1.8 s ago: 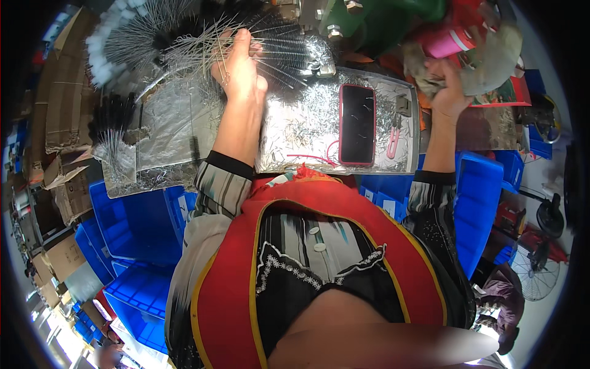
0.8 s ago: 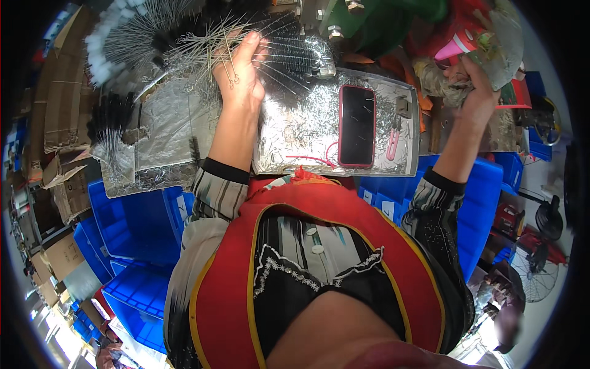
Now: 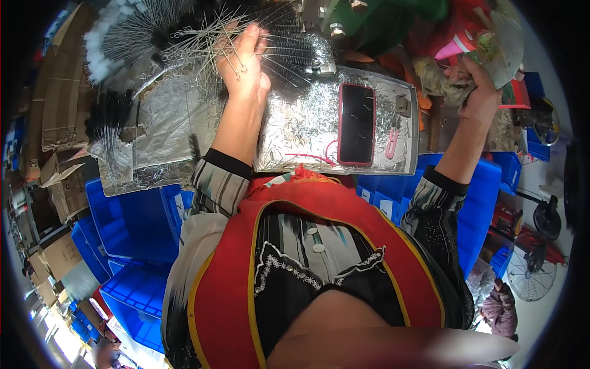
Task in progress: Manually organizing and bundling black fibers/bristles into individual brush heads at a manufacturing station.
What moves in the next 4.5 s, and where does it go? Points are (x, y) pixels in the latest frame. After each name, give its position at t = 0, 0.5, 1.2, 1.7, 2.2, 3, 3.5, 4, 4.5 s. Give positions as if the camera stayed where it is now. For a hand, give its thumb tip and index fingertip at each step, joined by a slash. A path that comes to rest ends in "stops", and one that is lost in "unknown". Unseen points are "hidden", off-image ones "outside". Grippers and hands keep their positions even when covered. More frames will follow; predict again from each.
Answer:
rag-wrapped cutter lever: (461, 81) (456, 82) (454, 80) (460, 81) (440, 74) (459, 81) (444, 78) (459, 82) (458, 82)
left hand: (255, 27)/(242, 24) (250, 25)/(239, 24) (243, 23)/(233, 22) (238, 21)/(228, 22) (239, 20)/(231, 21) (259, 31)/(244, 27) (261, 30)/(248, 26) stops
right hand: (469, 59)/(463, 62) (461, 62)/(457, 63) (460, 61)/(454, 63) (466, 58)/(461, 65) (453, 62)/(448, 63) (464, 58)/(457, 61) (452, 63)/(448, 66) (465, 59)/(458, 63) (461, 60)/(453, 63)

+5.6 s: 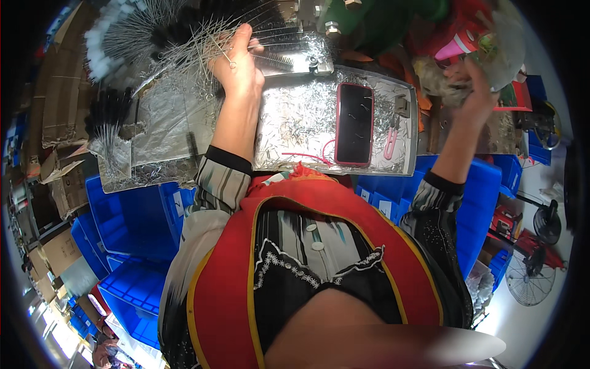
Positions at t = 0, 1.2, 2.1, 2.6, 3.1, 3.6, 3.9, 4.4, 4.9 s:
fanned bundle of black wire brushes: (236, 42) (241, 33) (231, 35) (231, 36) (230, 36) (223, 37) (224, 36) (221, 35) (227, 36)
rag-wrapped cutter lever: (459, 83) (455, 83) (435, 76) (456, 83) (435, 77) (461, 82) (460, 81) (441, 80) (452, 81)
left hand: (246, 28)/(241, 30) (270, 28)/(264, 26) (256, 24)/(251, 24) (246, 22)/(240, 24) (241, 23)/(239, 25) (233, 24)/(232, 26) (234, 24)/(233, 26) (247, 21)/(243, 25) (251, 21)/(249, 26)
right hand: (462, 59)/(456, 63) (461, 63)/(453, 67) (444, 62)/(438, 65) (464, 61)/(457, 64) (443, 63)/(437, 63) (468, 58)/(461, 65) (467, 60)/(461, 64) (448, 64)/(444, 65) (462, 60)/(456, 68)

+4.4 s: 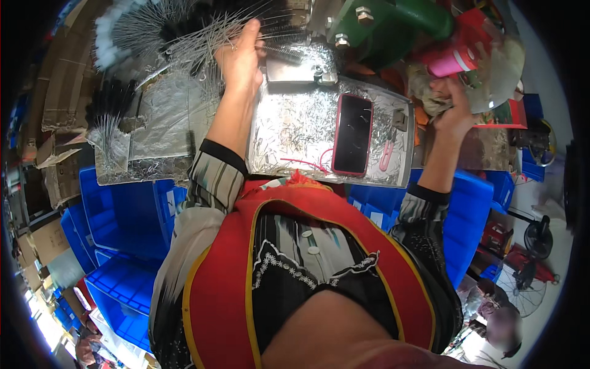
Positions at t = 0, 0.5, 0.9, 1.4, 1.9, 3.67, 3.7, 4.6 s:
fanned bundle of black wire brushes: (232, 33) (238, 36) (240, 36) (237, 35) (215, 35) (224, 45) (224, 46) (187, 48)
rag-wrapped cutter lever: (442, 94) (453, 95) (457, 95) (432, 91) stops
thick bundle of black wire brushes: (180, 23) (180, 23) (180, 23) (180, 23) (180, 23) (180, 23) (180, 23) (159, 38)
left hand: (259, 22)/(255, 26) (264, 22)/(261, 28) (263, 23)/(263, 29) (264, 24)/(262, 30) (235, 43)/(232, 42) (244, 67)/(212, 31) (245, 68)/(212, 29) (178, 55)/(184, 43)
right hand: (450, 80)/(446, 80) (464, 76)/(457, 84) (468, 77)/(462, 83) (440, 79)/(435, 86) (442, 80)/(439, 78) (251, 70)/(246, 84) (252, 72)/(249, 85) (261, 58)/(255, 56)

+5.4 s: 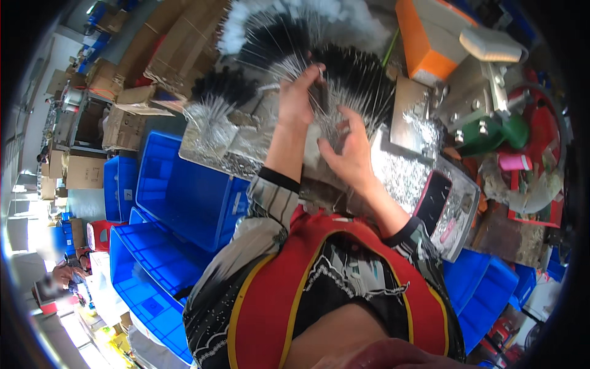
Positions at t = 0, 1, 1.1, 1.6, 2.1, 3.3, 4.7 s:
thick bundle of black wire brushes: (281, 51) (250, 83) (253, 81) (262, 95) (306, 89) (296, 92) (198, 72)
small bundle of black wire brushes: (219, 100) (219, 100) (219, 100) (219, 100) (219, 100) (219, 100) (230, 92)
left hand: (315, 67)/(310, 56) (279, 99)/(273, 94) (281, 98)/(274, 92) (289, 109)/(280, 94) (306, 116)/(308, 107) (303, 137)/(307, 112) (219, 94)/(208, 96)
right hand: (327, 137)/(343, 110) (336, 113)/(343, 113) (331, 106)/(336, 101) (285, 91)/(294, 69) (387, 93)/(382, 81) (456, 116)/(454, 110) (340, 162)/(347, 165)

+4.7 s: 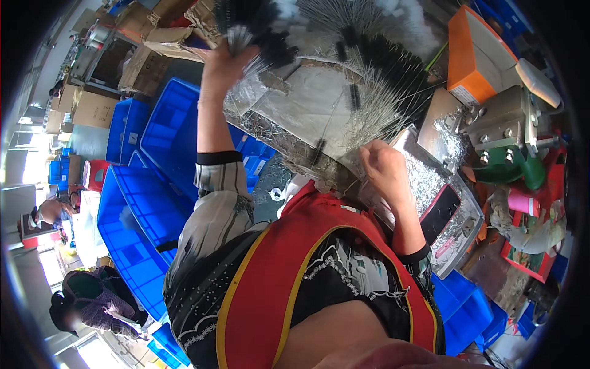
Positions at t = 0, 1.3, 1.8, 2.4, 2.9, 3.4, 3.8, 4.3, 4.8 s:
thick bundle of black wire brushes: (242, 26) (255, 60) (274, 68) (298, 80) (314, 83) (317, 87) (320, 84) (331, 86) (337, 95)
small bundle of black wire brushes: (265, 55) (263, 60) (281, 68) (299, 80) (311, 83) (314, 87) (318, 85) (331, 86) (337, 95)
left hand: (258, 51)/(245, 52) (273, 92)/(270, 71) (281, 101)/(290, 79) (299, 117)/(309, 92) (311, 136)/(322, 103) (320, 141)/(329, 110) (321, 142)/(334, 115) (334, 145)/(345, 110) (334, 143)/(349, 124)
right hand: (364, 149)/(370, 154) (338, 150)/(340, 149) (318, 141)/(321, 141) (313, 102)/(314, 98) (312, 93)/(322, 93) (314, 90)/(325, 93) (311, 98)/(322, 98) (323, 100)/(333, 96) (363, 79)/(367, 84)

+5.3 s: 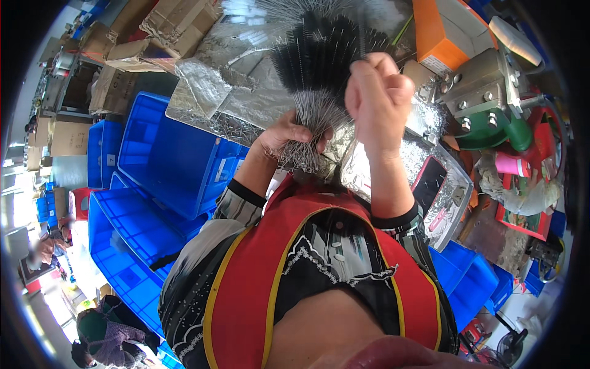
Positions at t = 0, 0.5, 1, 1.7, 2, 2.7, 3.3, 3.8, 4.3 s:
thick bundle of black wire brushes: (315, 88) (317, 88) (318, 89) (332, 96) (332, 98) (333, 110) (321, 103) (329, 108) (338, 113)
small bundle of black wire brushes: (315, 88) (317, 88) (318, 89) (332, 96) (332, 98) (333, 110) (321, 103) (329, 108) (338, 113)
a few black wire brushes: (362, 44) (356, 70) (359, 73) (410, 76) (422, 69) (506, 133) (446, 97) (442, 92) (423, 77)
left hand: (311, 138)/(329, 120) (321, 145)/(332, 123) (328, 146)/(335, 124) (331, 151)/(343, 128) (329, 153)/(341, 127) (321, 160)/(338, 134) (303, 153)/(327, 131) (302, 155)/(332, 134) (311, 159)/(334, 143)
right hand: (358, 63)/(358, 70) (322, 92)/(326, 91) (323, 94)/(328, 97) (364, 79)/(367, 86) (377, 66)/(373, 74) (466, 99)/(457, 81) (439, 93)/(420, 100) (420, 94)/(410, 93) (401, 88)/(399, 87)

